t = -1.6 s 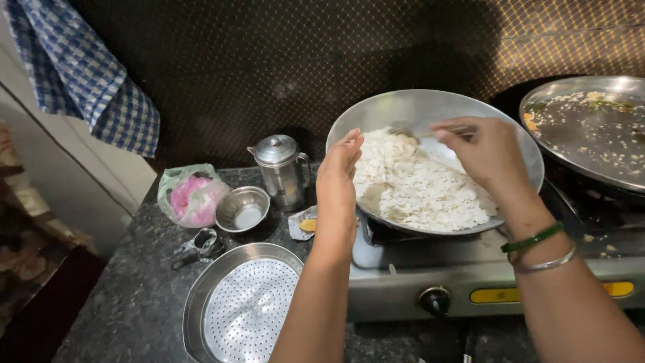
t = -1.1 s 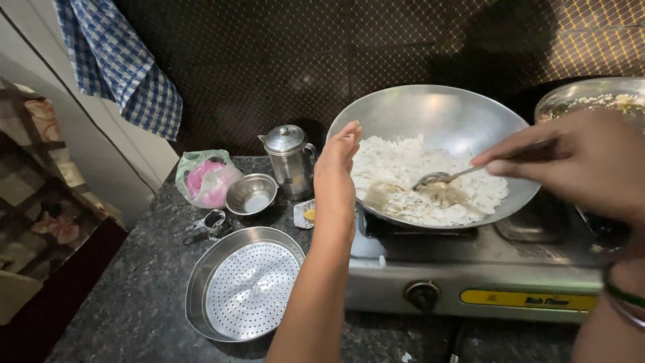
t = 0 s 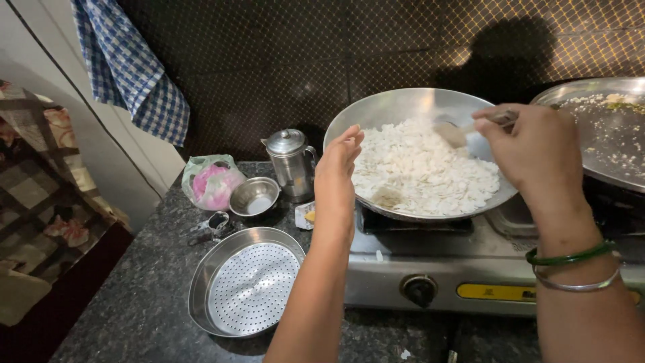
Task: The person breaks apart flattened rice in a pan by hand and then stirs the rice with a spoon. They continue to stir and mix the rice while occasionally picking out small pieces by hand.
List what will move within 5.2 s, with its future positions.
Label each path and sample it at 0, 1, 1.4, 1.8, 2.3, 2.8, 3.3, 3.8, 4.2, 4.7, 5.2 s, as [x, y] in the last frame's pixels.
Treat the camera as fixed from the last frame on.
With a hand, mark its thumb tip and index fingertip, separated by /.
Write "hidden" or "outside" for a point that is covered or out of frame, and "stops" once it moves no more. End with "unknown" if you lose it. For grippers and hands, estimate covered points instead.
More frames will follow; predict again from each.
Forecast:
steel serving spoon: [471, 128] [465, 141] [451, 147] [470, 129] [441, 178] [415, 145] [426, 186] [451, 142] [460, 113] [395, 142] [452, 106]
right hand: [479, 122]/[482, 115] [486, 135]/[484, 125] [483, 149]/[471, 148] [502, 130]/[499, 132] [454, 180]/[460, 173] [439, 149]/[437, 158] [460, 184]/[450, 182] [495, 140]/[469, 136] [499, 119]/[492, 119] [438, 127]/[422, 133] [492, 103]/[470, 100]

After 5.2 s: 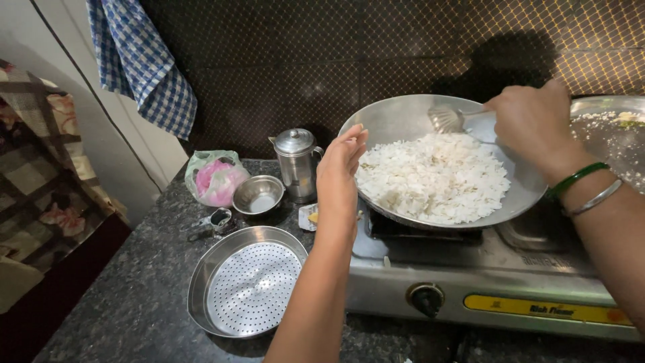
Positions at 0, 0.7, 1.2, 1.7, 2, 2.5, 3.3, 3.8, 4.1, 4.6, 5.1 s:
steel serving spoon: [466, 116] [437, 161] [453, 143] [508, 173] [458, 196] [456, 140] [489, 134] [389, 145] [454, 155] [453, 124] [471, 115]
white flattened rice: [433, 179] [430, 184] [431, 181] [431, 181] [422, 179] [420, 179] [420, 178] [423, 178] [425, 180] [431, 180] [426, 183]
left hand: [347, 144]/[360, 128] [348, 145]/[362, 128] [352, 144]/[366, 127] [355, 144]/[368, 127] [353, 146]/[368, 128] [350, 147]/[363, 129] [349, 149]/[362, 133] [335, 148]/[348, 131] [335, 150]/[349, 132] stops
right hand: [507, 115]/[485, 111] [460, 162]/[459, 174] [489, 150]/[485, 140] [542, 178]/[546, 176] [479, 197]/[475, 192] [481, 144]/[475, 157] [524, 124]/[519, 120] [427, 119]/[403, 127] [457, 146]/[450, 147] [483, 117]/[466, 117] [507, 115]/[496, 106]

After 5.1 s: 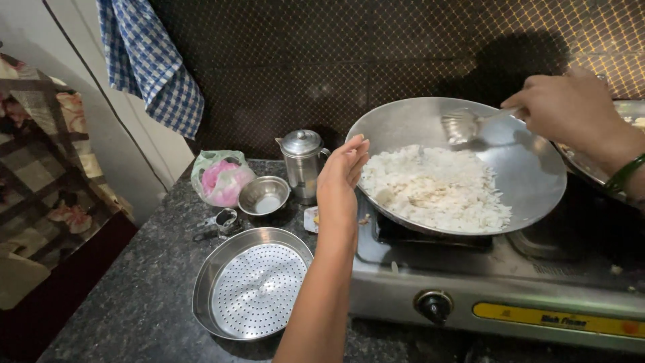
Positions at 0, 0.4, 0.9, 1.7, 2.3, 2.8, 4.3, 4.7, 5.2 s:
steel serving spoon: [482, 120] [487, 182] [460, 140] [482, 189] [459, 151] [493, 114] [454, 116] [445, 151] [474, 117]
white flattened rice: [434, 189] [434, 189] [433, 184] [437, 175] [438, 175] [441, 174] [457, 181] [458, 186] [454, 182]
left hand: [348, 156]/[360, 138] [350, 152]/[363, 134] [347, 152]/[360, 135] [348, 154]/[360, 136] [349, 151]/[362, 134] [347, 150]/[361, 134] [334, 160]/[349, 142] [337, 158]/[352, 141] [343, 155]/[357, 138]
right hand: [519, 122]/[508, 112] [496, 183]/[487, 176] [486, 146]/[487, 159] [510, 187]/[504, 182] [497, 150]/[482, 145] [532, 122]/[514, 120] [489, 107]/[475, 110] [462, 143]/[447, 140] [506, 119]/[501, 111]

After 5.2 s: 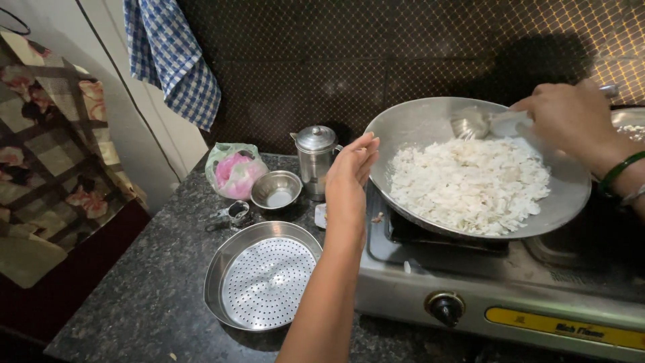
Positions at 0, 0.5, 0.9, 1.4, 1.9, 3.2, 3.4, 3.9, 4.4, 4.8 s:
steel serving spoon: [492, 119] [487, 175] [466, 153] [497, 206] [501, 157] [480, 189] [463, 181] [485, 151] [480, 138] [481, 145]
white flattened rice: [468, 185] [462, 189] [461, 188] [457, 185] [449, 172] [442, 181] [442, 182] [443, 180] [458, 180] [446, 183]
left hand: [357, 154]/[371, 136] [357, 155]/[372, 137] [358, 154]/[371, 136] [360, 154]/[373, 136] [361, 151]/[374, 134] [360, 154]/[373, 137] [360, 154]/[374, 136] [369, 153]/[379, 136] [441, 169]/[432, 154] [427, 195]/[426, 184]
right hand: [526, 122]/[521, 113] [488, 174]/[486, 173] [493, 146]/[501, 165] [531, 191]/[536, 199] [527, 158]/[523, 157] [479, 192]/[485, 190] [464, 180]/[469, 192] [518, 158]/[507, 155] [506, 153]/[500, 148] [509, 161]/[498, 152]

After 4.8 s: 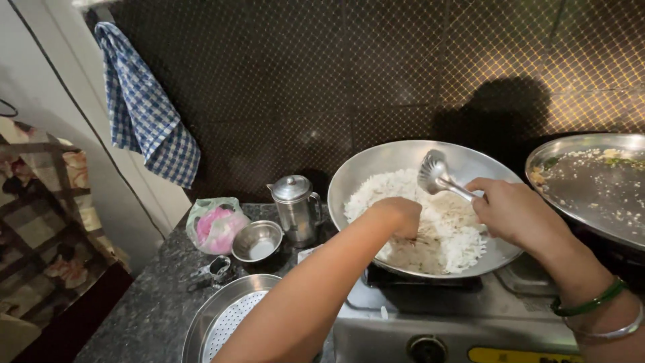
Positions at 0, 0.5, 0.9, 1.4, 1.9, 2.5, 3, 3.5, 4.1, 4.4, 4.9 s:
steel serving spoon: [450, 185] [455, 174] [451, 181] [457, 176] [447, 185] [446, 197] [430, 200] [432, 182] [451, 157] [433, 186] [459, 212]
large metal wok: [433, 208] [433, 208] [433, 208] [433, 208] [433, 208] [433, 208] [433, 208] [433, 208] [426, 208] [422, 210] [415, 208]
white flattened rice: [427, 222] [426, 223] [423, 222] [425, 229] [425, 229] [425, 229] [425, 229] [425, 229] [435, 225] [439, 234] [439, 237]
left hand: [409, 235]/[408, 224] [410, 190]/[424, 190] [423, 190]/[415, 178] [411, 199]/[421, 191] [421, 196]/[427, 191] [423, 210]/[430, 206] [410, 218]/[421, 207] [394, 202]/[400, 194] [367, 203]/[380, 182] [361, 197]/[375, 179] [359, 194]/[365, 176]
right hand: [479, 199]/[468, 191] [473, 203]/[461, 181] [466, 207]/[455, 186] [473, 209]/[466, 187] [457, 222]/[451, 191] [450, 230]/[449, 189] [438, 235]/[433, 193] [447, 215]/[434, 194] [486, 171]/[475, 159] [465, 189]/[448, 177] [466, 207]/[467, 204]

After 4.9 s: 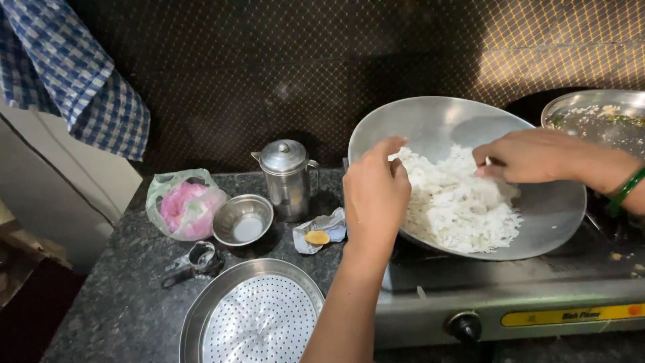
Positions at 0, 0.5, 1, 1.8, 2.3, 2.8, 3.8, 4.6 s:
steel serving spoon: [476, 173] [460, 157] [495, 129] [458, 167] [467, 212] [465, 164] [433, 175] [451, 147]
white flattened rice: [453, 201] [460, 200] [455, 195] [455, 201] [443, 188] [456, 190] [461, 197] [463, 199]
left hand: [395, 163]/[402, 142] [391, 160]/[395, 142] [401, 168]/[403, 151] [385, 161]/[394, 145] [381, 163]/[390, 143] [381, 166]/[390, 149] [355, 158]/[362, 140] [363, 160]/[371, 140]
right hand: [487, 168]/[482, 164] [483, 153]/[493, 170] [529, 144]/[520, 122] [474, 170]/[478, 184] [497, 208]/[486, 206] [503, 170]/[497, 163] [455, 158]/[434, 161] [453, 153]/[441, 151]

